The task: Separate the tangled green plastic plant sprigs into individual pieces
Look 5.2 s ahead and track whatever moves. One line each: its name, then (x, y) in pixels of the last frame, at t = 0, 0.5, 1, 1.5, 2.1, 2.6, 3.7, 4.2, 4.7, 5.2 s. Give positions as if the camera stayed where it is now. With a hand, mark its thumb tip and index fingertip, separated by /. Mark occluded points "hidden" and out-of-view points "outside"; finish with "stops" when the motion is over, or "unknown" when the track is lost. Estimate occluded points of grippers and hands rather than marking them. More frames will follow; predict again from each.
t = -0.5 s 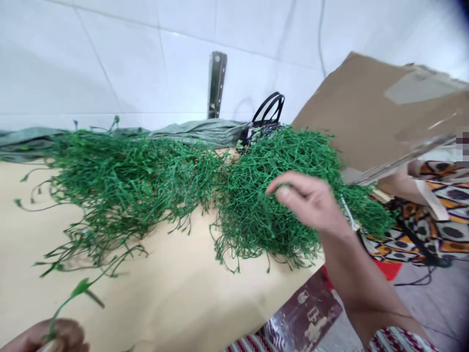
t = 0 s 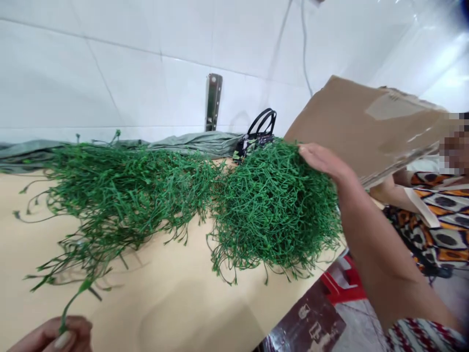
branched green plastic sprig: hidden outside outside (109, 344) (128, 332) (124, 343) (134, 321) (136, 331) (115, 340) (127, 333)
right hand: (301, 150)/(295, 151) (169, 306)/(162, 305) outside (113, 351)/outside outside outside (125, 348)/(133, 343) (137, 344)/outside (133, 319)/(146, 321) outside/(145, 349)

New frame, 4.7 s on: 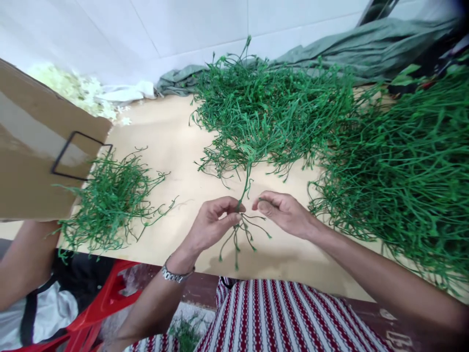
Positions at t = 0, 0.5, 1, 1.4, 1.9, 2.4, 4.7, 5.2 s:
left hand: (244, 216)/(243, 215) (244, 218)/(239, 220) (244, 218)/(246, 220) (247, 220)/(242, 223) (240, 214)/(234, 217) (240, 205)/(236, 208) (134, 190)/(137, 189) (229, 152)/(233, 149)
right hand: (253, 205)/(253, 212) (241, 223)/(253, 226) (241, 226)/(247, 228) (240, 225)/(254, 233) (242, 225)/(248, 243) (251, 202)/(253, 218) unknown

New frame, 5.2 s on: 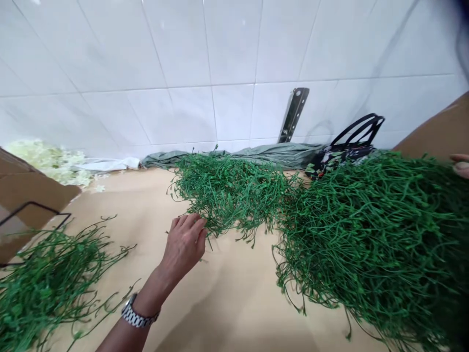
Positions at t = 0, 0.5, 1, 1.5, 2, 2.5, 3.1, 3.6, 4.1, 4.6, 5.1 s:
tangled green plastic sprig cluster: hidden hidden (195, 239) (195, 239) (195, 239) (213, 262) (200, 316) (181, 345) (209, 349) outside (241, 349)
left hand: (203, 229)/(207, 224) (222, 238)/(222, 239) (199, 280)/(206, 277) (197, 321)/(208, 315) (190, 310)/(195, 297) (204, 267)/(202, 274) (167, 294)/(176, 304) (162, 315)/(161, 347) (199, 318)/(195, 349) (230, 322)/(237, 329) outside

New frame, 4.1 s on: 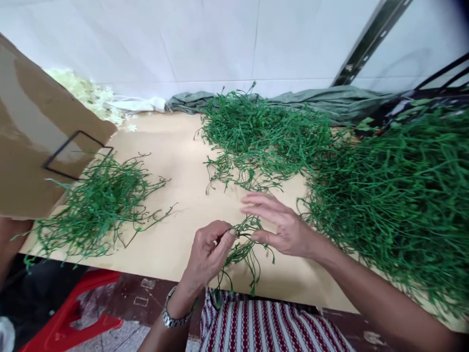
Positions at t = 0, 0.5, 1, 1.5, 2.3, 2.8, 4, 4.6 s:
tangled green plastic sprig cluster: (240, 249) (262, 256) (265, 257) (265, 257) (266, 258) (270, 264) (258, 255) (250, 252)
small bunch of green sprig pieces: hidden hidden hidden (295, 236) (278, 235) hidden (275, 228) (276, 232)
left hand: (233, 229)/(229, 248) (259, 237)/(264, 243) (254, 258)/(258, 269) unknown
right hand: (256, 232)/(245, 213) (265, 242)/(260, 239) (279, 254)/(281, 263) (297, 240)/(290, 243) (269, 237)/(276, 245) (285, 250)/(284, 260) (263, 231)/(261, 238) (271, 231)/(274, 240)

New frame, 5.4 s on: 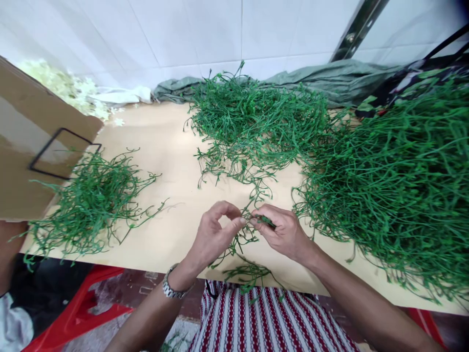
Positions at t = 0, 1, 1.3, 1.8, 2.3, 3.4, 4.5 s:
tangled green plastic sprig cluster: (242, 240) (243, 253) (244, 255) (231, 256) (223, 257) (232, 262) (235, 252)
small bunch of green sprig pieces: (265, 221) (260, 221) (261, 224) (259, 220) (263, 243) (267, 234) (262, 222)
left hand: (242, 216)/(240, 216) (251, 228)/(256, 232) (258, 226)/(262, 228) (246, 221)/(251, 230) (237, 242)/(240, 254) (242, 242)/(234, 245) (251, 208)/(252, 216)
right hand: (254, 221)/(250, 222) (254, 229)/(247, 220) (257, 228)/(244, 213) (261, 223)/(248, 214) (268, 239)/(270, 248) (274, 228)/(272, 236) (242, 230)/(241, 217)

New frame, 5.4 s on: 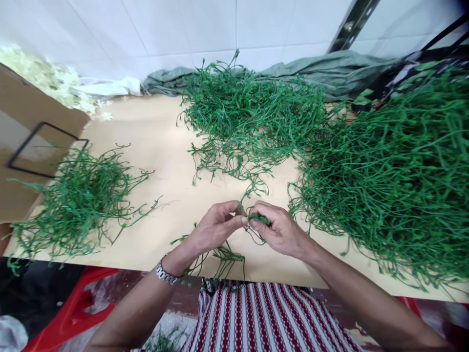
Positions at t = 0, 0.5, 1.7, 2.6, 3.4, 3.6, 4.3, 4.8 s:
tangled green plastic sprig cluster: (229, 249) (232, 270) (231, 252) (233, 246) (234, 232) (238, 221) (235, 213) (251, 222)
small bunch of green sprig pieces: (262, 219) (267, 254) (256, 219) (255, 229) (264, 230) (270, 226) (280, 219) (274, 226)
thin green plastic stem: hidden hidden (229, 201) (221, 191) (182, 178) (165, 179) hidden hidden
left hand: (252, 220)/(246, 225) (254, 266)/(236, 269) (247, 206)/(241, 217) (234, 189)/(231, 199) (199, 178)/(202, 197) (186, 185)/(190, 208) (159, 229)/(157, 206) (248, 222)/(260, 223)
right hand: (249, 221)/(251, 226) (262, 256)/(273, 267) (239, 226)/(237, 211) (238, 235)/(243, 243) (258, 234)/(257, 229) (261, 229)/(263, 231) (267, 220)/(271, 222) (263, 226)/(268, 229)

